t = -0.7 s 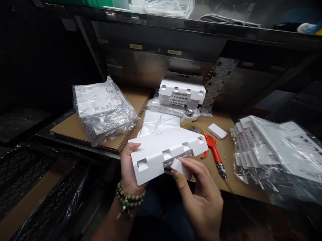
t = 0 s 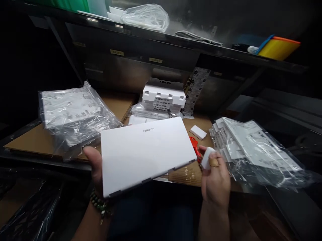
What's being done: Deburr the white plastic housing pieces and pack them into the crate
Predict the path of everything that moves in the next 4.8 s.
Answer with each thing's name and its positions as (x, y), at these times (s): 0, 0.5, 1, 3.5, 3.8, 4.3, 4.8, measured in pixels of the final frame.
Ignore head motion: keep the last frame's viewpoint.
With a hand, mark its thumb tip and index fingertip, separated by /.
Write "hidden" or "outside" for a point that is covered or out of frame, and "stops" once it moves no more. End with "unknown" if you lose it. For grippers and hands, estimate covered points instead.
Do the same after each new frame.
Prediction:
white plastic housing panel: (147, 155) (153, 168) (160, 162) hidden (156, 162) (157, 163) (150, 156)
small white sponge piece: (208, 158) (218, 161) (228, 164) (230, 154) (197, 159) (194, 161) (148, 179)
left hand: (91, 146)/(130, 132) (87, 158)/(137, 140) (153, 168)/(151, 164) unknown
right hand: (213, 153)/(205, 149) (206, 159)/(195, 152) (233, 160)/(227, 157) (228, 157)/(223, 152) (197, 162)/(192, 156) (195, 162)/(191, 157) (156, 182)/(153, 183)

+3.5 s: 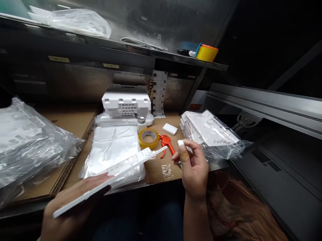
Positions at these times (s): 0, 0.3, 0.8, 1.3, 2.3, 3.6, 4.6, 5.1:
white plastic housing panel: hidden (116, 173) (115, 174) (106, 169) (109, 165) (120, 162) (98, 165) (88, 176)
small white sponge piece: (181, 145) (157, 157) (157, 159) (105, 193) (124, 169) (141, 171) (164, 159) (149, 167)
right hand: (179, 148)/(177, 144) (154, 161)/(151, 156) (154, 161)/(151, 156) (109, 196)/(99, 199) (123, 177)/(116, 176) (139, 176)/(137, 171) (161, 164)/(159, 159) (155, 163)/(151, 160)

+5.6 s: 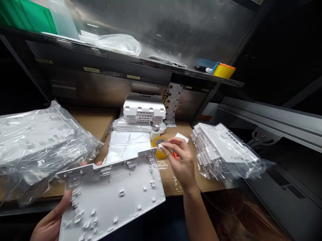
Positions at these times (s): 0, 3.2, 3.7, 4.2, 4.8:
white plastic housing panel: (112, 195) outside hidden hidden (163, 192)
red air blow gun: (175, 155) hidden outside (180, 154) (178, 158)
left hand: (73, 189)/(89, 173) outside unknown

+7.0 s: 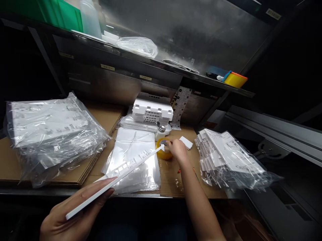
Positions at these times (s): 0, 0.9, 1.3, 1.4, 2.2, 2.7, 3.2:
white plastic housing panel: (118, 177) (114, 173) (118, 170) (118, 170) (122, 171) (120, 172) (121, 178)
small white sponge piece: (163, 146) (164, 128) (163, 128) (163, 128) (142, 161) (144, 158) hidden
left hand: (114, 191)/(111, 182) (108, 185)/(107, 177) (109, 183)/(109, 176) (110, 184)/(110, 177) (114, 191)/(120, 183) (113, 191)/(119, 183) (104, 188)/(105, 182)
right hand: (165, 139)/(166, 144) (164, 128)/(165, 127) (165, 127)/(163, 129) (165, 127)/(164, 129) (142, 166)/(139, 164) (150, 158)/(148, 156) (167, 146)/(167, 145)

